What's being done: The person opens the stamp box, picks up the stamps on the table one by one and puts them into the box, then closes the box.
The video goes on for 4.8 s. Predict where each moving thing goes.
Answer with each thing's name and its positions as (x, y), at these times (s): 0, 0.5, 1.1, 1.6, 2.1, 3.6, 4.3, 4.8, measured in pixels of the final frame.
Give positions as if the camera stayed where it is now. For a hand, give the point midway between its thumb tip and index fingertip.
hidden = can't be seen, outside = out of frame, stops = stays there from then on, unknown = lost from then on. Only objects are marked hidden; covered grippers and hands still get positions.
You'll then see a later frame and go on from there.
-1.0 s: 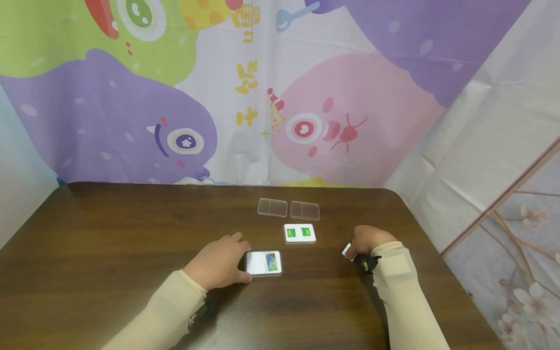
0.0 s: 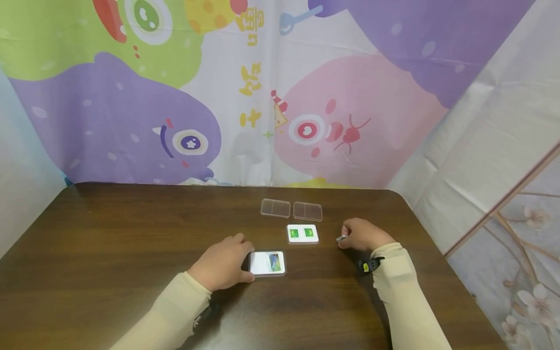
blue-green picture stamp: (342, 238) (336, 232) (333, 238) (331, 231) (331, 234) (334, 231) (329, 225) (312, 230)
right hand: (338, 239) (328, 235) (328, 239) (325, 234) (325, 236) (332, 229) (324, 221) (307, 226)

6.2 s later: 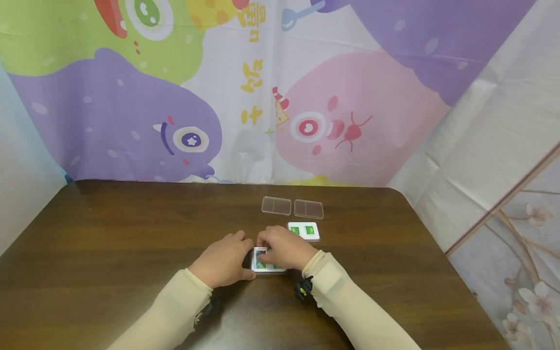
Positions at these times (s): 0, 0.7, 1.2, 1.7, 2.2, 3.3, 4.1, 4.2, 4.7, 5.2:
white stamp box with green stamps: (304, 231) (304, 231) (304, 231) (304, 231) (304, 231) (303, 231) (313, 235) (316, 236) (331, 236) (333, 236)
right hand: (258, 251) (258, 255) (259, 256) (261, 257) (286, 228) (300, 227) (310, 234) (313, 235) (327, 235) (330, 231)

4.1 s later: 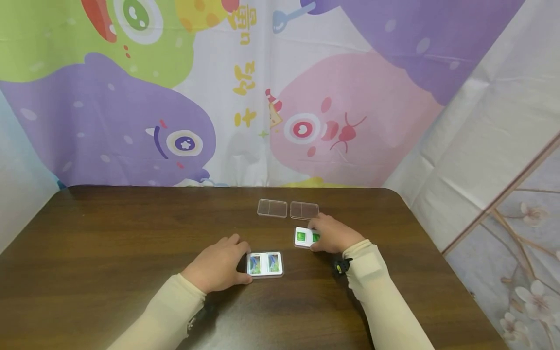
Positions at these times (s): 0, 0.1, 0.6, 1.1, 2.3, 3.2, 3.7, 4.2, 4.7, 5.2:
white stamp box with green stamps: (309, 237) (312, 238) (327, 238) (329, 237) hidden hidden hidden hidden hidden hidden
clear plastic lid: (304, 210) (304, 210) (304, 210) (304, 210) (303, 213) (300, 220) (298, 225) (296, 228) (294, 233) (292, 233)
right hand: (306, 236) (309, 237) (324, 236) (326, 233) (299, 229) (298, 229) (296, 232) (294, 230) stops

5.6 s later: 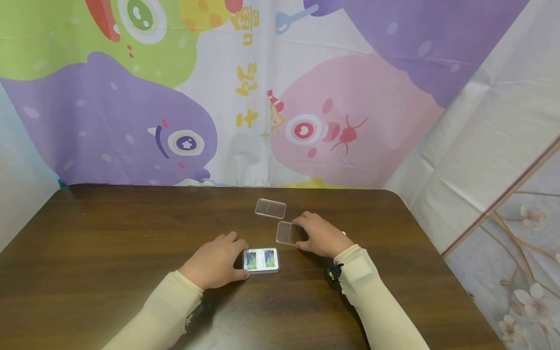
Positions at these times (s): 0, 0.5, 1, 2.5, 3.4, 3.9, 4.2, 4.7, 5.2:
clear plastic lid: (291, 233) (283, 235) (268, 249) (261, 258) (260, 258) (263, 258) (263, 258) (263, 259) (255, 253)
left hand: (246, 259) (246, 259) (247, 252) (247, 258) (249, 256) (265, 252) (265, 255) (263, 256) (253, 253)
right hand: (291, 231) (284, 233) (267, 248) (266, 253) (270, 250) (283, 230) (286, 228) (287, 230) (290, 230)

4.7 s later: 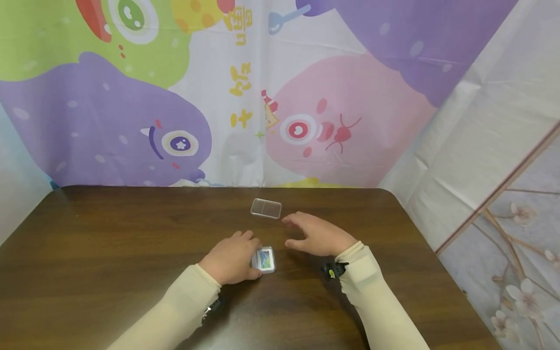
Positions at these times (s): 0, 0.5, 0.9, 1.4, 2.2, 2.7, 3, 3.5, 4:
white stamp box with blue stamps: (258, 261) (249, 255) (229, 246) (210, 240) (211, 239) (210, 240) (210, 240) (209, 239) (204, 234)
clear plastic lid: (258, 259) (250, 253) (230, 245) (211, 238) (212, 237) (210, 238) (210, 238) (209, 237) (204, 232)
left hand: (259, 256) (249, 253) (229, 244) (213, 240) (222, 233) (217, 237) (217, 235) (215, 235) (209, 229)
right hand: (282, 230) (286, 230) (288, 230) (291, 229) (298, 224) (310, 226) (310, 225) (312, 228) (318, 235)

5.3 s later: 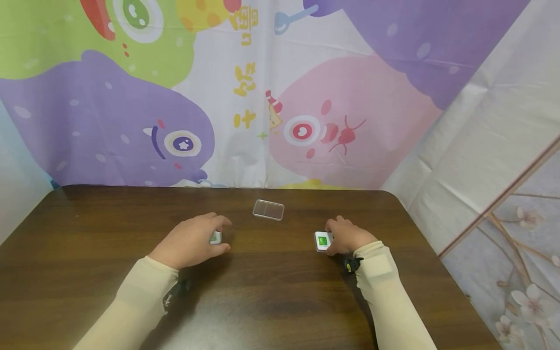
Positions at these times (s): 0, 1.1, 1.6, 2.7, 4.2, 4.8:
white stamp box with green stamps: (328, 241) (304, 246) (289, 253) (269, 263) (256, 267) (256, 267)
clear plastic lid: (269, 210) (269, 210) (269, 210) (269, 210) (268, 209) (277, 221)
left hand: (229, 232) (231, 237) (237, 242) (248, 257) (241, 266) (240, 266)
right hand: (322, 240) (298, 244) (283, 251) (279, 258) (277, 232) (283, 235)

